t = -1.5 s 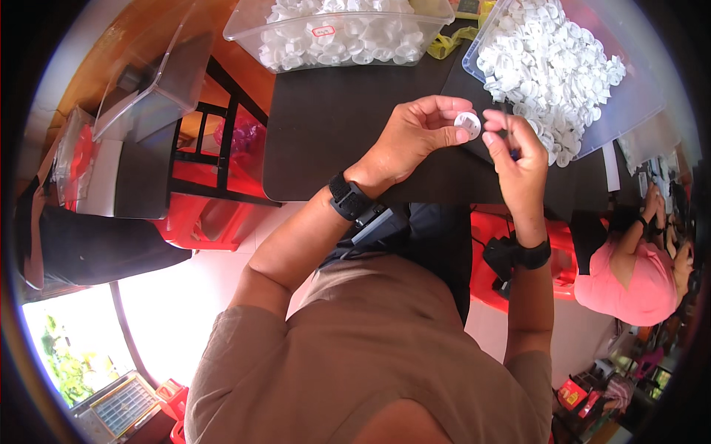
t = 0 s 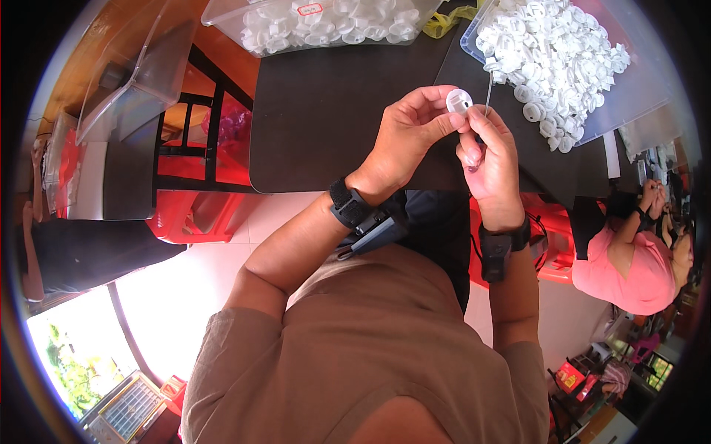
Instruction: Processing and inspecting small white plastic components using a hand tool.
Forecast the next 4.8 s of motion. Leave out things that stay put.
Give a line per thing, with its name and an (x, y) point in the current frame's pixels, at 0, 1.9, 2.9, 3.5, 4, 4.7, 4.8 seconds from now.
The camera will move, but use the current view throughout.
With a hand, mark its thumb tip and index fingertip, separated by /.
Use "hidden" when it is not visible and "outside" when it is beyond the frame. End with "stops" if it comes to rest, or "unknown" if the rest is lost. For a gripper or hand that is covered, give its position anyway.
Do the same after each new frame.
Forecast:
small round white plastic component: (459, 102) (452, 98) (455, 100) (460, 121) (462, 101) (460, 91) (459, 91)
thin metal hand tool: (485, 117) (483, 131) (489, 131) (493, 132) (514, 111) (488, 127) (485, 126)
left hand: (458, 115)/(460, 92) (447, 109)/(450, 87) (451, 112)/(455, 88) (456, 131)/(466, 110) (456, 113)/(463, 85) (456, 106)/(461, 79) (455, 105)/(461, 79)
right hand: (478, 111)/(472, 117) (486, 136)/(477, 115) (493, 129)/(479, 110) (501, 132)/(483, 118) (501, 119)/(492, 89) (492, 132)/(480, 104) (490, 133)/(478, 107)

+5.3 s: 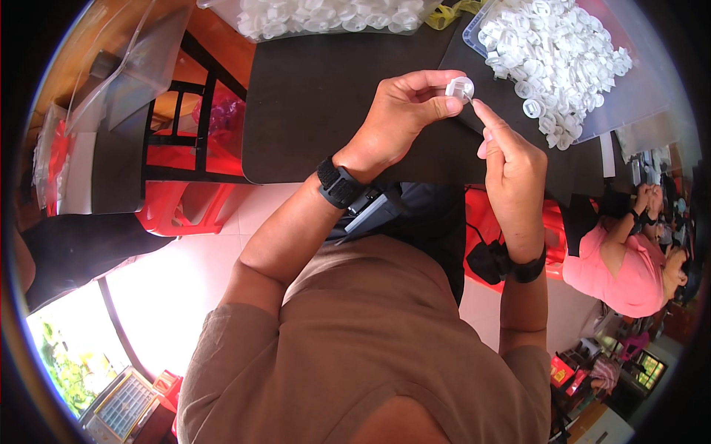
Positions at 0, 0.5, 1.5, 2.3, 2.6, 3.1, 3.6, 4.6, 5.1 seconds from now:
small round white plastic component: (460, 90) (470, 112) (447, 93) (446, 91) stops
thin metal hand tool: (487, 124) (505, 113) (479, 131) (470, 131) (469, 130) (468, 129) (468, 130) (470, 126) (469, 123)
left hand: (458, 104)/(463, 78) (462, 112)/(474, 98) (442, 101)/(447, 77) stops
right hand: (492, 138)/(478, 103) (488, 120)/(491, 100) (482, 143)/(472, 106) (478, 141)/(464, 105) (474, 144)/(461, 106) (475, 141)/(463, 102) (476, 139)/(460, 99) stops

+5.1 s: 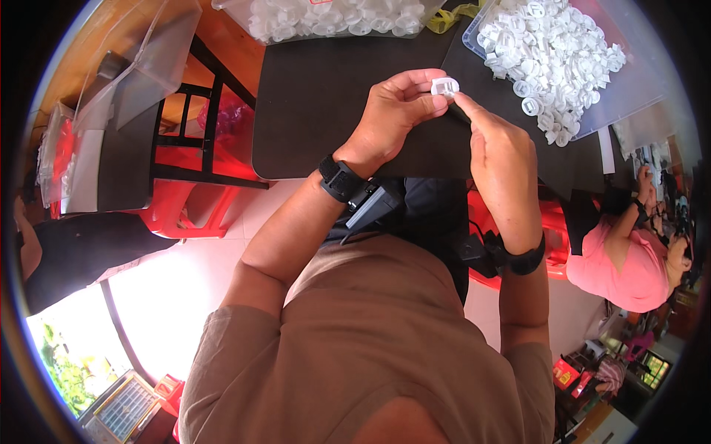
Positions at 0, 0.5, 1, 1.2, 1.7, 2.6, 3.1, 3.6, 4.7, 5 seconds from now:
small round white plastic component: (444, 88) (448, 81) (449, 86) (450, 86) (450, 88) (447, 104) (441, 58) (451, 14) hidden hidden
thin metal hand tool: (470, 119) (479, 113) (472, 110) (471, 109) (469, 109) (465, 118) (519, 118) (534, 104) (522, 97) (501, 88)
small round white plastic component: hidden hidden hidden hidden hidden hidden hidden hidden (491, 91) (468, 87)
left hand: (442, 99)/(443, 76) (443, 95)/(444, 69) (447, 101)/(447, 73) (447, 102)/(447, 74) (448, 102)/(448, 76) (442, 113)/(447, 94) (436, 68)/(444, 40) (443, 27)/(450, 4) (477, 120)/(478, 88) (466, 97)/(470, 77)
right hand: (480, 130)/(464, 99) (494, 136)/(479, 103) (488, 133)/(470, 102) (488, 132)/(469, 102) (487, 130)/(468, 101) (485, 128)/(466, 108) (510, 124)/(513, 101) (530, 106)/(535, 91) (510, 94)/(510, 88) (483, 89)/(481, 86)

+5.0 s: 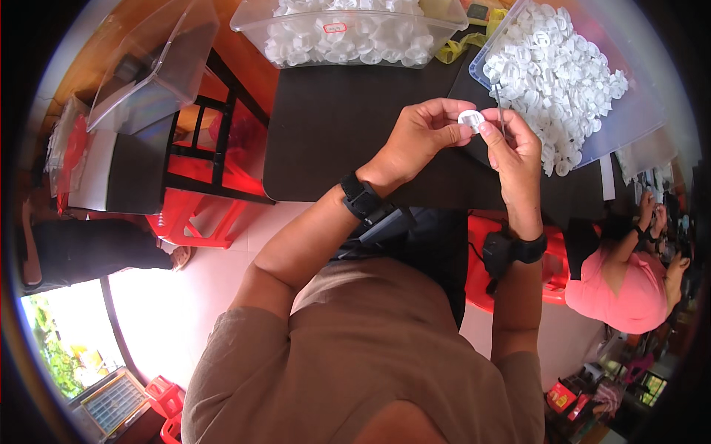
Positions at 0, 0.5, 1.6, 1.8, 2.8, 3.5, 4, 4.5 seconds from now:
thin metal hand tool: (502, 122) (506, 124) (488, 153) (488, 153) (488, 154) (490, 152) (497, 152) (496, 152)
small round white plastic component: (471, 121) (471, 128) (467, 116) (466, 115) (466, 117) (469, 115) (474, 119) (467, 104)
right hand: (485, 123)/(483, 119) (484, 128)/(483, 125) (492, 163)/(484, 136) (492, 163)/(486, 136) (491, 163)/(485, 137) (492, 161)/(487, 134) (504, 157)/(494, 129) (507, 163)/(499, 134)

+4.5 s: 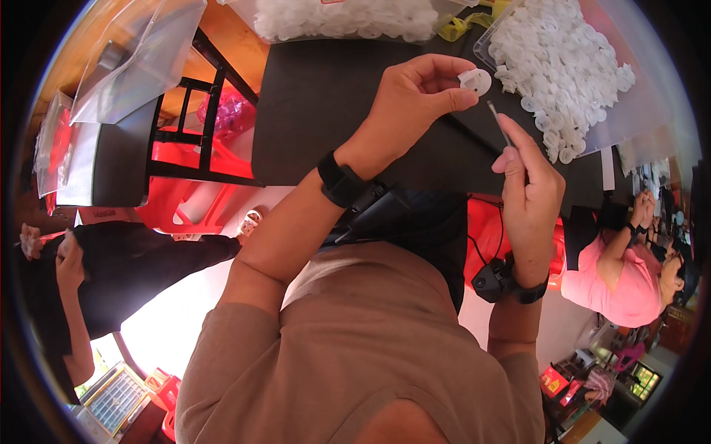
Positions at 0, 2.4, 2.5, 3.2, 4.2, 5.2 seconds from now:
thin metal hand tool: (505, 135) (472, 116) (472, 115) (478, 113) (487, 120) (485, 132)
small round white plastic component: (475, 82) (451, 122) (450, 122) (457, 120) (468, 126) (465, 105)
left hand: (474, 103)/(474, 75) (443, 135)/(443, 117) (444, 136)/(444, 118) (451, 136)/(450, 120) (461, 141)/(463, 123) (468, 121)/(464, 102)
right hand: (517, 147)/(509, 116) (462, 123)/(465, 124) (463, 124)/(466, 125) (470, 121)/(471, 120) (478, 125)/(477, 127) (476, 123)/(477, 108)

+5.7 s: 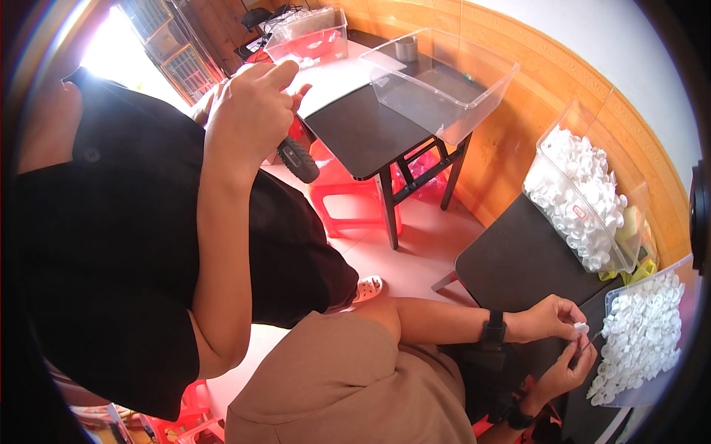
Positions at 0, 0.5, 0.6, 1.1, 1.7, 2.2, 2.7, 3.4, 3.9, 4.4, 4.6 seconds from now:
thin metal hand tool: (583, 349) (586, 346) (585, 346) (588, 345) (584, 338) (586, 342) (581, 337) stops
small round white plastic component: (581, 329) (583, 325) (584, 325) (585, 322) (586, 318) (576, 323) (569, 326) stops
left hand: (575, 336)/(583, 325) (578, 333)/(586, 320) (578, 333)/(586, 320) (580, 330)/(587, 316) (580, 325)/(586, 314) (575, 325)/(578, 317) (569, 328)/(570, 322) (564, 331)/(567, 326) stops
right hand: (577, 341)/(583, 335) (580, 337)/(585, 332) (581, 337)/(585, 332) (583, 333)/(586, 327) (579, 330)/(584, 323) (580, 335)/(584, 330) (571, 334)/(577, 329) (570, 332)/(569, 331) stops

